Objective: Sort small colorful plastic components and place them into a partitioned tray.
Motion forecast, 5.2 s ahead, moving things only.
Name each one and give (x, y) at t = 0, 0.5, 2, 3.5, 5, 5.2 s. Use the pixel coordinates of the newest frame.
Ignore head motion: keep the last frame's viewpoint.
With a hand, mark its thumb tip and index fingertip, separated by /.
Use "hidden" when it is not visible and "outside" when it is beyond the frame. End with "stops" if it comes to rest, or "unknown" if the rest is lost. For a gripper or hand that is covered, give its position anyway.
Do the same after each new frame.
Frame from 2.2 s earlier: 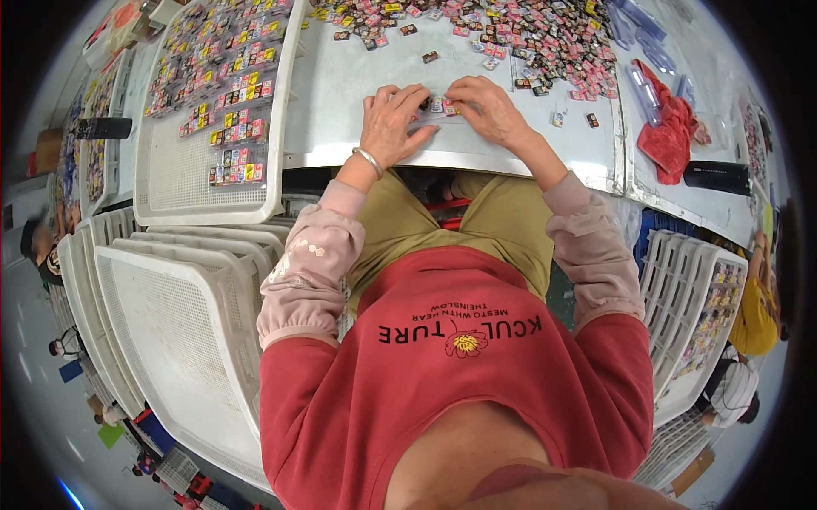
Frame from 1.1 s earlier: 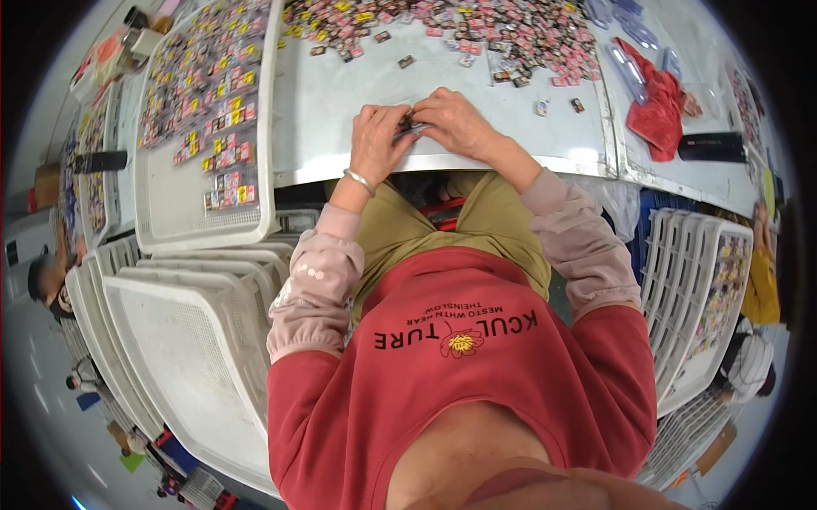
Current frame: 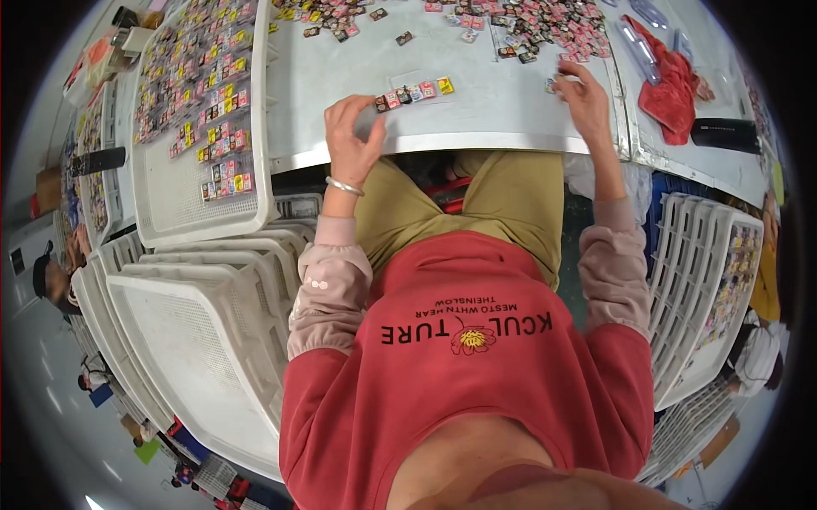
clear partitioned plastic tray: (414, 93) (414, 90) (420, 96) (450, 94) stops
small dark brown component: (566, 73) (457, 81) (454, 95) (480, 93) stops
small pale component: hidden hidden hidden (479, 38) (436, 84) (438, 88)
left hand: (378, 118)/(372, 100) (433, 115)/(444, 89) (398, 121)/(389, 99) (419, 120)/(416, 100) (440, 119)/(438, 90) (441, 122)/(438, 93)
right hand: (554, 82)/(554, 68) (460, 85)/(453, 74) (447, 116)/(436, 84) (479, 43)/(474, 32) (450, 87)/(441, 77) (459, 99)/(439, 80)

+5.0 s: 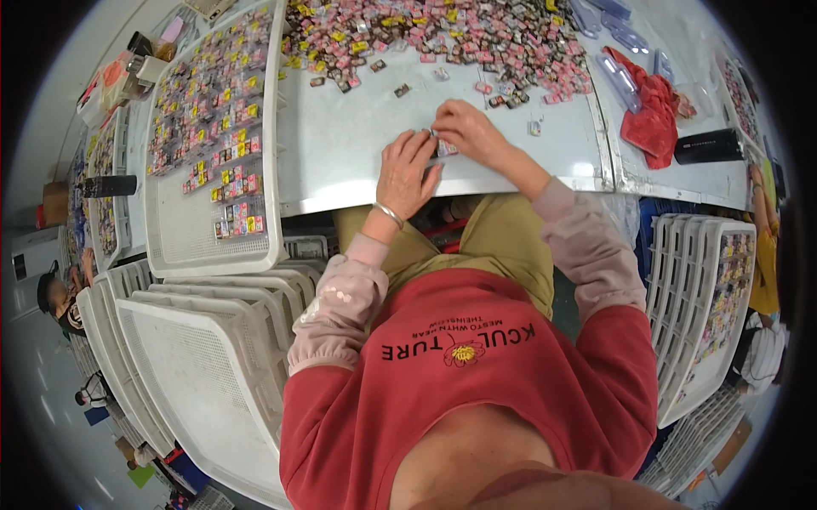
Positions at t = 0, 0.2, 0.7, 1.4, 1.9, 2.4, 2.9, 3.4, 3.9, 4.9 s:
small yellow component: hidden hidden hidden (459, 96) (429, 104) (438, 110) (440, 111) (440, 104) (450, 130) (459, 125)
left hand: (438, 167)/(435, 139) (438, 170)/(435, 143) (455, 172)/(444, 140) (445, 116)/(442, 109) (415, 107)/(423, 106) (426, 117)/(427, 110) (429, 122)/(432, 114) (425, 106)/(432, 108) (440, 150)/(445, 135) (438, 128)/(433, 124)
right hand: (446, 135)/(438, 126) (455, 147)/(436, 130) (464, 15)/(455, 4) (464, 86)/(458, 78) (441, 112)/(432, 78) (442, 118)/(437, 85) (446, 119)/(440, 86) (447, 108)/(433, 88) (458, 129)/(452, 123) (466, 126)/(457, 115)

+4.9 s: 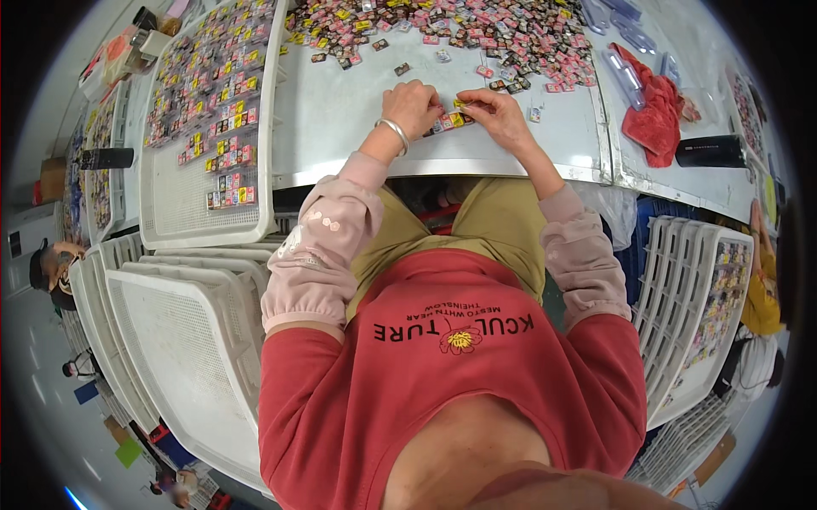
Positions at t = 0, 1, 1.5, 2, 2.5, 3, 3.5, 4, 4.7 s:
clear partitioned plastic tray: (444, 120) (441, 124) (440, 126) (443, 125) (444, 123) (437, 126) (433, 119) (432, 119) (405, 93)
small dark brown component: (467, 116) (467, 116) (467, 116) (467, 116) (467, 116) (467, 116) (464, 126) (464, 127) (433, 98)
small black component: (425, 128) (425, 128) (425, 128) (425, 128) (425, 128) (425, 128) (421, 122) (418, 122) (373, 107)
small pale component: (432, 114) (432, 114) (432, 114) (432, 114) (432, 114) (432, 114) (433, 107) (432, 108) (396, 82)
small yellow component: (458, 105) (449, 112) (442, 114) (442, 112) (442, 112) (442, 112) (445, 109) (444, 109) (409, 83)
left hand: (437, 108)/(432, 104) (432, 118)/(432, 112) (431, 134)/(437, 118) (420, 132)/(424, 113) (434, 140)/(433, 106) (369, 130)/(364, 120) (403, 137)/(396, 108) (385, 121)/(381, 118) (348, 92)/(361, 89)
right hand: (465, 108)/(458, 97) (455, 114)/(448, 106) (453, 119)/(443, 114) (481, 106)/(464, 99) (496, 123)/(475, 106) (509, 114)/(495, 92) (462, 143)/(460, 106) (448, 138)/(448, 89) (420, 106)/(414, 68)

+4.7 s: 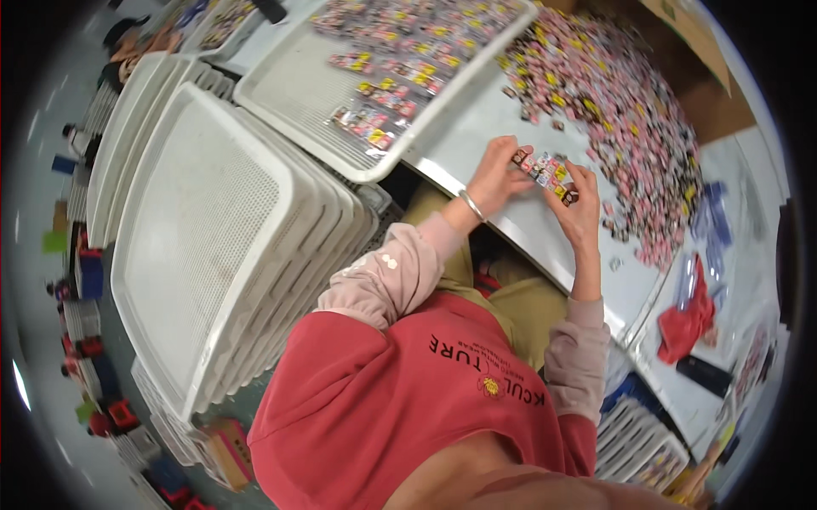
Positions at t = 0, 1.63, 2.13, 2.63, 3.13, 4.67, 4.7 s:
clear partitioned plastic tray: hidden (688, 289) (680, 277) (555, 207) (551, 206) stops
small dark brown component: (558, 125) (558, 125) (558, 125) (544, 146) (544, 178) hidden hidden
left hand: (511, 138)/(518, 142) (327, 20)/(319, 18) (515, 113)/(517, 107) (535, 146)/(547, 140) (539, 183)/(544, 171) (512, 210)/(531, 201) (511, 210)/(530, 201)
right hand: (549, 191)/(566, 161) (669, 271)/(675, 267) (678, 283)/(681, 287) (555, 223)/(555, 210) (582, 175)/(581, 158) (580, 206)/(590, 190) (578, 204)/(587, 188)

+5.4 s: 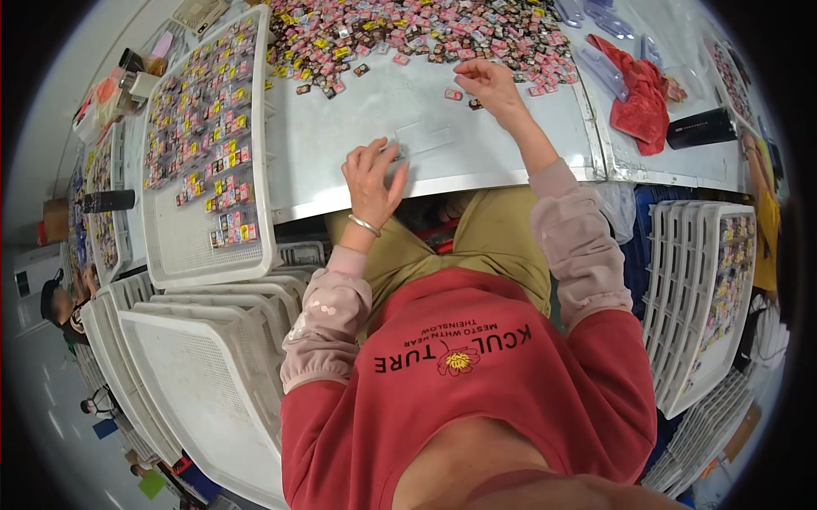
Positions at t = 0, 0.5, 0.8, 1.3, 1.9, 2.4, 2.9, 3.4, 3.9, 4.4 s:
clear partitioned plastic tray: (421, 138) (421, 138) (421, 138) (421, 138) (403, 146) (397, 138) (401, 143) (387, 145) stops
small pink component: (453, 94) (454, 98) (430, 110) (385, 135) hidden hidden hidden (378, 152) stops
small pink component: hidden (470, 102) (424, 132) (414, 147) (463, 103) stops
small yellow component: hidden hidden hidden hidden hidden hidden (399, 72) (396, 70) (460, 80) (406, 133)
small pink and white component: hidden hidden hidden hidden hidden hidden hidden hidden (419, 89) (352, 120)
left hand: (402, 168)/(399, 148) (458, 97)/(445, 93) (375, 100)/(363, 103) (386, 141)/(381, 131) (386, 168)/(390, 147) (392, 172)/(388, 150) (393, 170)/(392, 151) (367, 154)/(370, 141) (414, 90)/(411, 86) (360, 122)/(350, 121)
right hand: (457, 79)/(455, 72) (479, 98)/(471, 89) (425, 128)/(419, 123) (394, 130)/(388, 119) (454, 84)/(456, 80) (344, 76)/(332, 64) (414, 53)/(408, 51) (403, 70)/(397, 65) (457, 85)/(457, 77) (403, 129)/(404, 126)

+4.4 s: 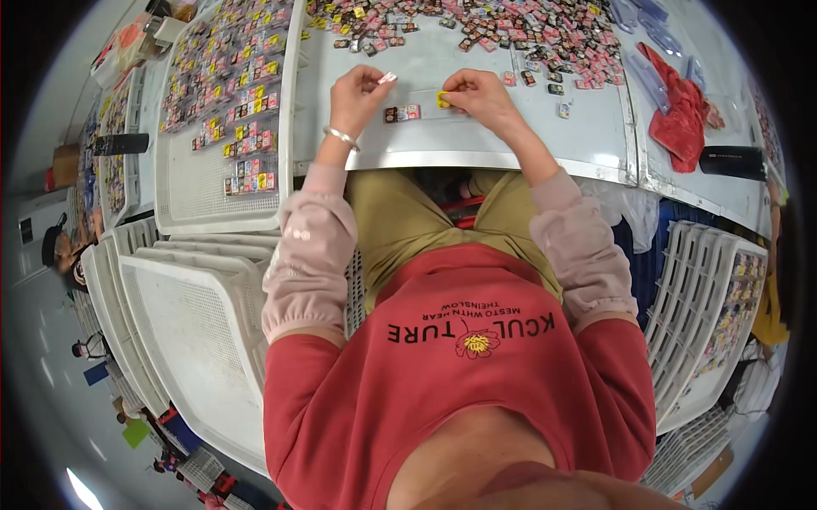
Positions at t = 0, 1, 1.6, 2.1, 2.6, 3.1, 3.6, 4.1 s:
small yellow component: (443, 99) (428, 111) (425, 110) (426, 116) (424, 115) (424, 115) hidden hidden
small pink and white component: (388, 79) (396, 101) (447, 92) (437, 116) (434, 114) (434, 114) (434, 114) hidden
small black component: hidden hidden hidden hidden hidden (457, 36) (459, 85) hidden
left hand: (395, 83)/(385, 81) (398, 103)/(388, 93) (423, 129)/(421, 102) (427, 130)/(428, 108) (431, 139)/(434, 110) (410, 126)/(408, 101) (423, 136)/(425, 112) (431, 143)/(435, 113)
right hand: (440, 95)/(441, 92) (429, 94)/(422, 88) (445, 92)/(439, 85) (441, 110)/(440, 105) (459, 110)/(441, 97) (460, 43)/(458, 41) (463, 88)/(456, 76) (459, 133)/(444, 108)

